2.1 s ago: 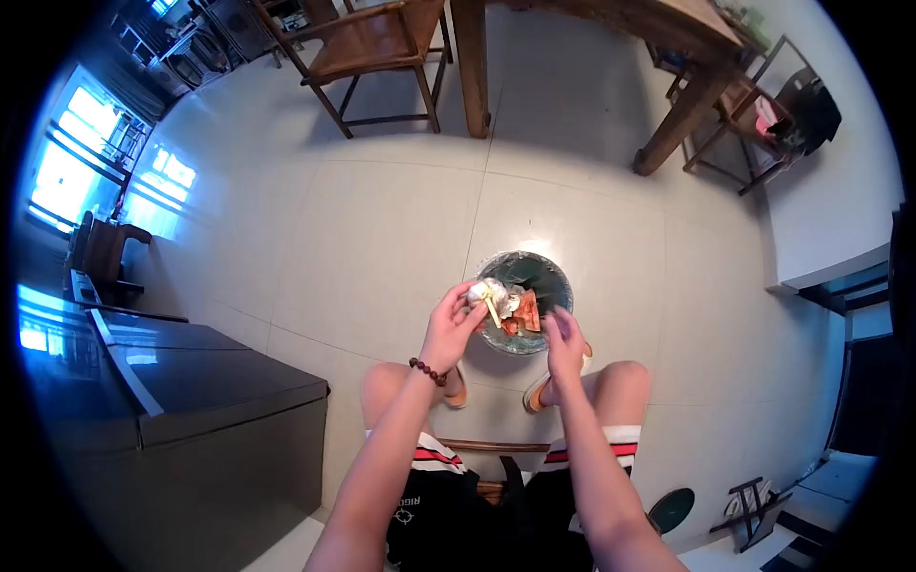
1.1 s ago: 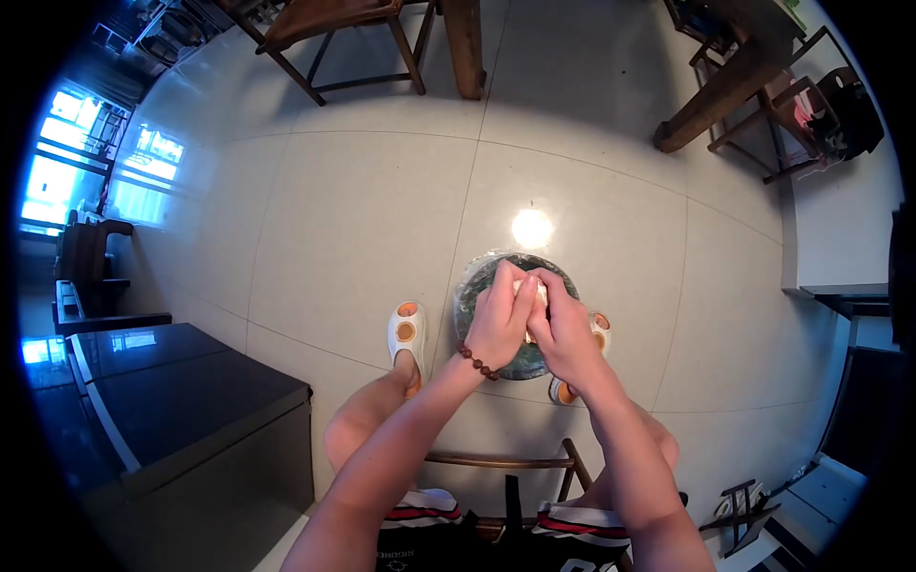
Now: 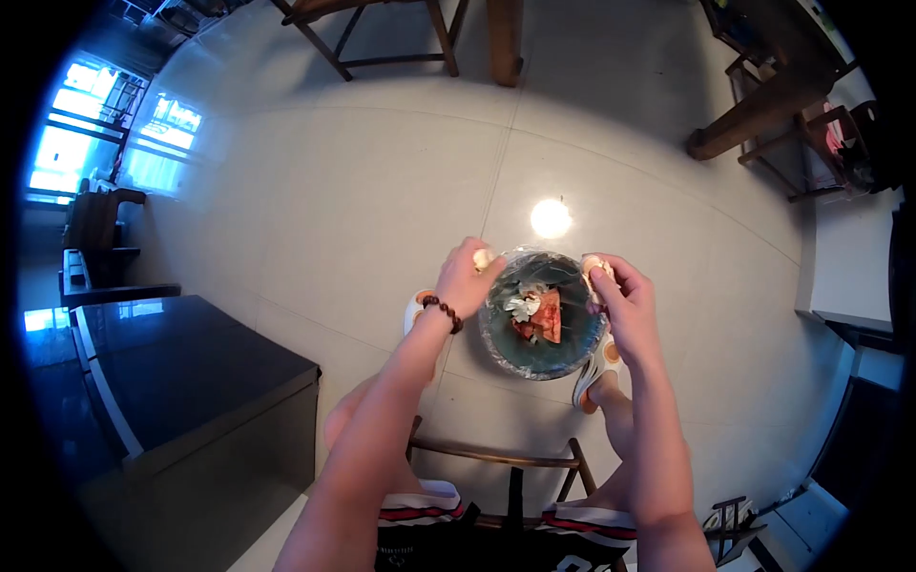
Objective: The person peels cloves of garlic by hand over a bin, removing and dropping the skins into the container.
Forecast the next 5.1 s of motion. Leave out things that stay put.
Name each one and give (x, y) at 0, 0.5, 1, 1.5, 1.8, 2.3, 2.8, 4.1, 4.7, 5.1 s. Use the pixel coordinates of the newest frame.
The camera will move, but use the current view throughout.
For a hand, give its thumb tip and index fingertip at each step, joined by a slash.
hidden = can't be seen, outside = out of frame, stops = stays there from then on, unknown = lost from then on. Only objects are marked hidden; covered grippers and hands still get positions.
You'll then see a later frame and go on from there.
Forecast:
garlic bulb: (595, 270) (559, 294) (558, 293) (560, 289) (554, 298) (571, 313) (603, 319) (607, 321) (606, 320) (601, 325)
garlic bulb chunk: (484, 259) (446, 275) (433, 260) (420, 246) stops
left hand: (502, 260)/(491, 256) (440, 280)/(432, 263) (434, 256)/(438, 251) (546, 271)/(547, 278) (536, 281)/(543, 290) (552, 297)/(555, 295) (577, 318)/(577, 308) (577, 306)/(565, 297) (565, 292)/(560, 289) (578, 300)/(571, 305)
right hand: (594, 267)/(584, 262) (557, 296)/(561, 283) (552, 296)/(558, 279) (551, 287)/(555, 280) (546, 294)/(547, 286) (571, 319)/(573, 302) (584, 312)/(581, 311) (592, 319)/(593, 323) (588, 318)/(592, 314) (579, 322)/(585, 318)

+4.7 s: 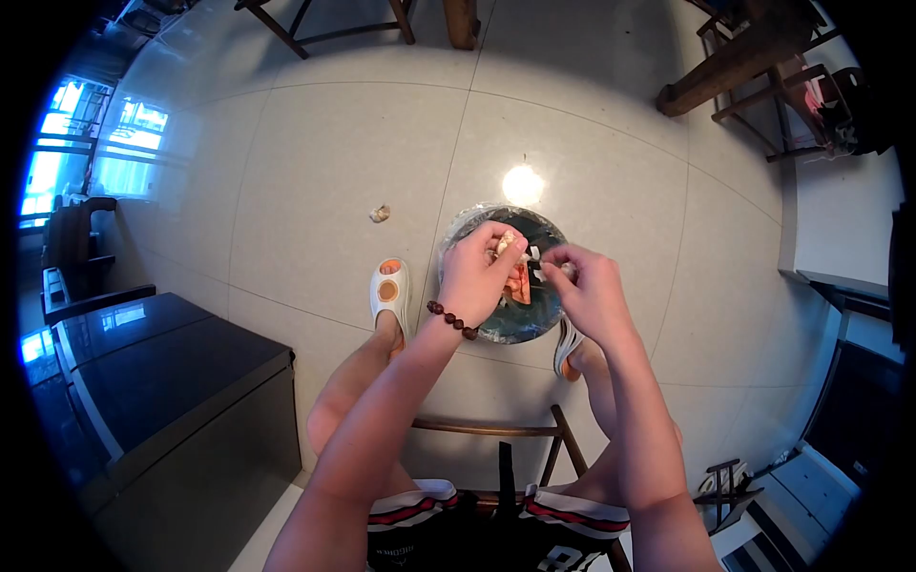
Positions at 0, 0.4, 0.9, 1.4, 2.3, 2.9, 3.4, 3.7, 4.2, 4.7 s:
garlic bulb: (568, 269) (562, 274) (561, 277) (580, 266) (569, 265) (576, 257) (583, 255) (591, 251) (596, 249) (571, 271)
garlic clove: hidden hidden hidden (540, 251) (537, 253) (534, 240) (548, 237) (556, 232) (561, 231) (552, 242)
garlic clove: hidden hidden hidden hidden hidden hidden (517, 240) (510, 241) (507, 257) (520, 263)
left hand: (519, 240)/(514, 238) (534, 247)/(528, 254) (514, 235)/(516, 244) (535, 256)/(544, 237) (539, 260)/(544, 250) (534, 240)/(535, 227) (533, 237)/(537, 234) (527, 231)/(530, 234) (541, 246)/(528, 258) (557, 256)/(558, 226)
right hand: (547, 267)/(552, 263) (536, 271)/(543, 267) (532, 273)/(538, 258) (547, 260)/(555, 252) (551, 245)/(552, 257) (551, 244)/(547, 236) (556, 241)/(553, 232) (562, 236)/(564, 228) (573, 231)/(571, 228) (569, 238)/(556, 249)

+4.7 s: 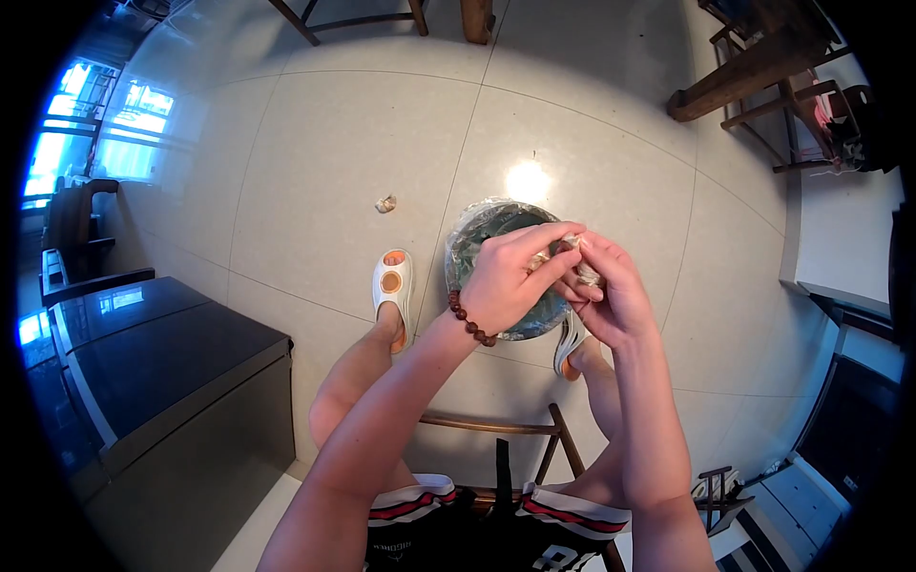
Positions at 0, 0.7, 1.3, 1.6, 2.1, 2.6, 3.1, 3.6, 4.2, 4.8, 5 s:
garlic bulb: (587, 270) hidden hidden (597, 269) (607, 267) (606, 270) (602, 270) (593, 271) (582, 282) (610, 268) (613, 267)
garlic clove: (570, 240) (556, 243) (541, 244) (553, 243) (561, 248) (562, 248) (560, 249) (557, 253) (538, 227) (559, 248) (562, 253)
garlic clove: (537, 260) hidden hidden (515, 253) hidden hidden hidden hidden hidden hidden hidden
left hand: (573, 254)/(576, 224) (556, 240)/(545, 267) (541, 238)/(525, 264) (551, 237)/(554, 257) (557, 236)/(572, 252) (558, 234)/(570, 247) (556, 236)/(567, 249) (553, 230)/(568, 245) (528, 208)/(559, 229) (550, 228)/(567, 261) (555, 232)/(569, 266)
right hand: (586, 237)/(573, 247) (558, 264)/(560, 252) (563, 269)/(560, 264) (559, 259)/(565, 245) (571, 250)/(582, 244) (572, 248)/(582, 246) (571, 247)/(580, 244) (570, 253)/(582, 249) (553, 274)/(563, 267) (576, 251)/(576, 236) (577, 252)/(576, 243)

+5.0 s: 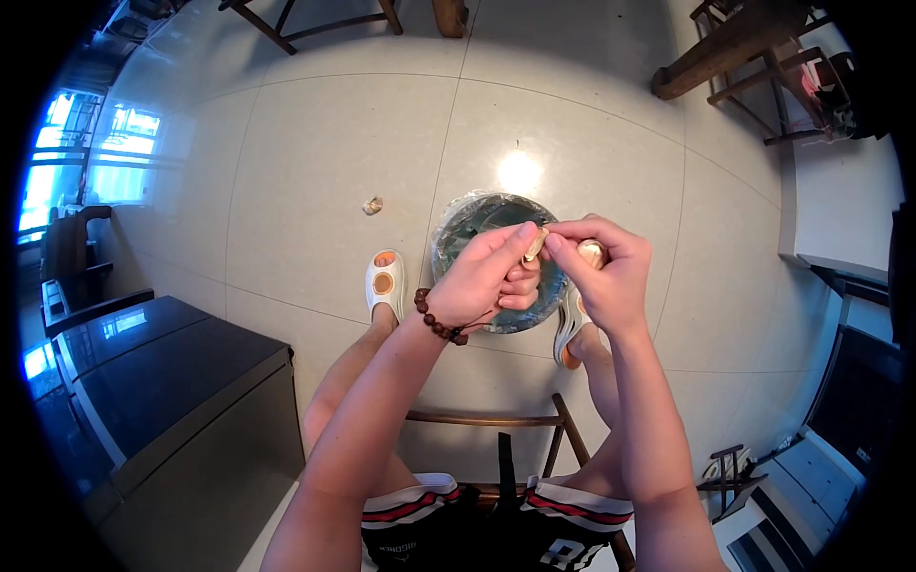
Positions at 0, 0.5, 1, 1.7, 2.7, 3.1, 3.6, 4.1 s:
garlic clove: (535, 242) (537, 245) (540, 239) (529, 219) (532, 226) (531, 226) (538, 238) (540, 245)
garlic clove: hidden hidden (512, 252) (500, 238) (502, 244) (505, 251) (508, 259) (512, 269)
left hand: (526, 221)/(544, 255) (531, 227)/(548, 249) (546, 240)/(551, 246) (524, 220)/(541, 208) (527, 229)/(544, 221) (517, 221)/(542, 214) (520, 231)/(541, 227) (527, 239)/(550, 232)

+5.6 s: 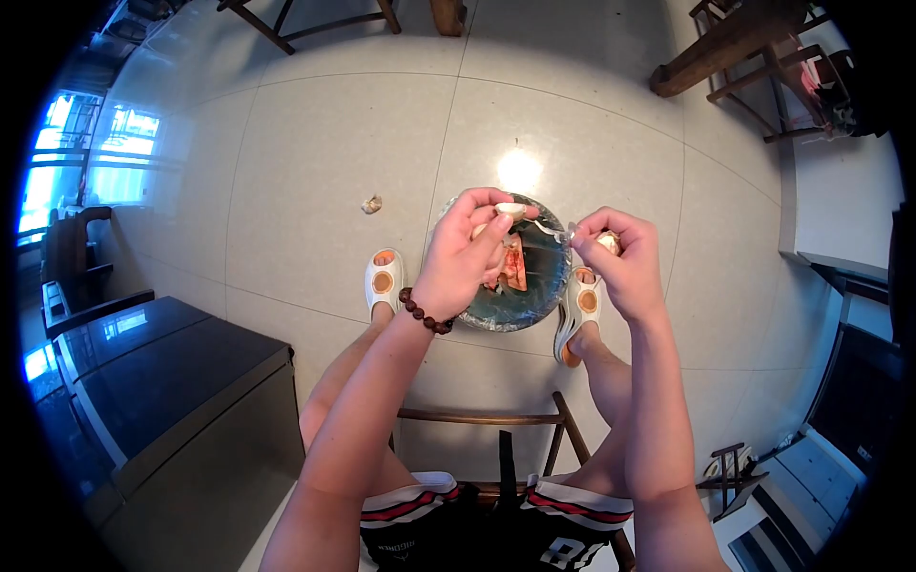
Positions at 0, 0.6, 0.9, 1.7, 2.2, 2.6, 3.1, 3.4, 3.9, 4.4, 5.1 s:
garlic bulb: (607, 243) (574, 265) (593, 245) (592, 249) (583, 254) (587, 253) (577, 259) (579, 260) (585, 260) (565, 270) (578, 257)
garlic clove: (510, 210) (514, 215) (527, 225) (541, 240) (540, 243) (540, 246) (540, 255) (538, 245) (532, 237) (527, 230) (533, 228)
garlic clove: (479, 232) (482, 233) (494, 240) (507, 250) (506, 250) (506, 253) (505, 258) (498, 250) (496, 243) (488, 238) (496, 242)
left hand: (505, 216)/(510, 203) (507, 218)/(513, 209) (525, 231)/(534, 225) (538, 243)/(549, 235) (539, 244)/(547, 246) (539, 247)/(552, 245) (538, 256)/(547, 259) (531, 242)/(545, 244) (523, 234)/(548, 237) (516, 229)/(542, 228) (524, 228)/(553, 223)
right hand: (575, 240)/(576, 244) (555, 271)/(556, 266) (557, 235)/(550, 219) (555, 238)/(560, 234) (552, 247)/(559, 243) (555, 245)/(561, 240) (551, 259)/(561, 250) (553, 257)/(562, 247) (559, 254)/(567, 248) (548, 270)/(552, 267) (543, 238)/(537, 244)

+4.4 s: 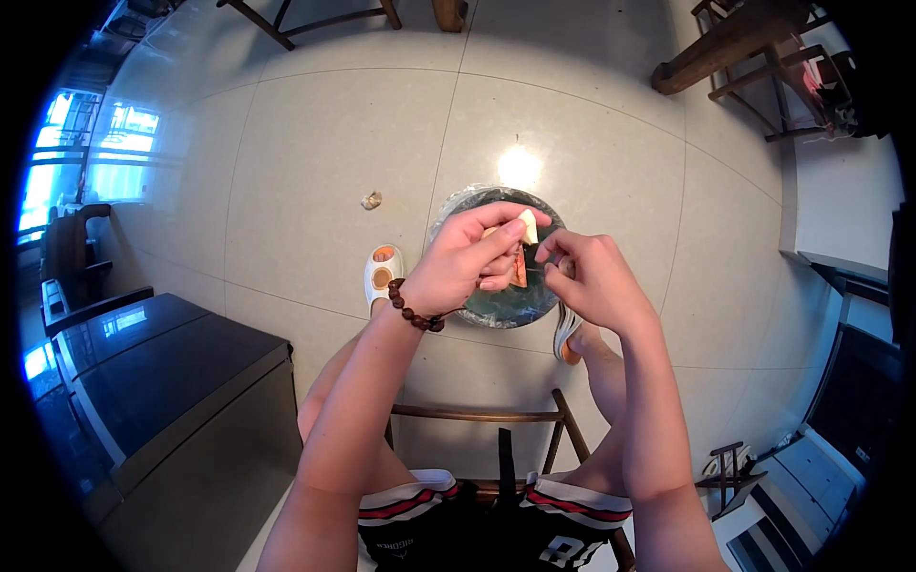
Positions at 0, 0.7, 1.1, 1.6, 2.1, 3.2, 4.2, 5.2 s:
garlic bulb: (567, 266) (580, 253) (576, 255) (587, 249) (593, 247) (579, 253) (606, 241) (596, 247)
garlic clove: (528, 226) (535, 223) (533, 216) (544, 217) (538, 221) (533, 227) (505, 241) hidden
garlic clove: (490, 233) (497, 237) (492, 235) (486, 231) (491, 233) (495, 230) (540, 216) (540, 227)
left hand: (517, 224)/(544, 224) (525, 223)/(555, 218) (518, 216)/(547, 204) (525, 222)/(535, 213) (532, 226)/(536, 224) (518, 212)/(544, 216) (534, 229)/(545, 218) (537, 240)/(534, 237)
right hand: (549, 266)/(554, 263) (545, 234)/(538, 240) (541, 234)/(539, 219) (548, 232)/(549, 220) (551, 232)/(553, 219) (540, 235)/(539, 231) (568, 218)/(567, 215) (554, 234)/(559, 228)

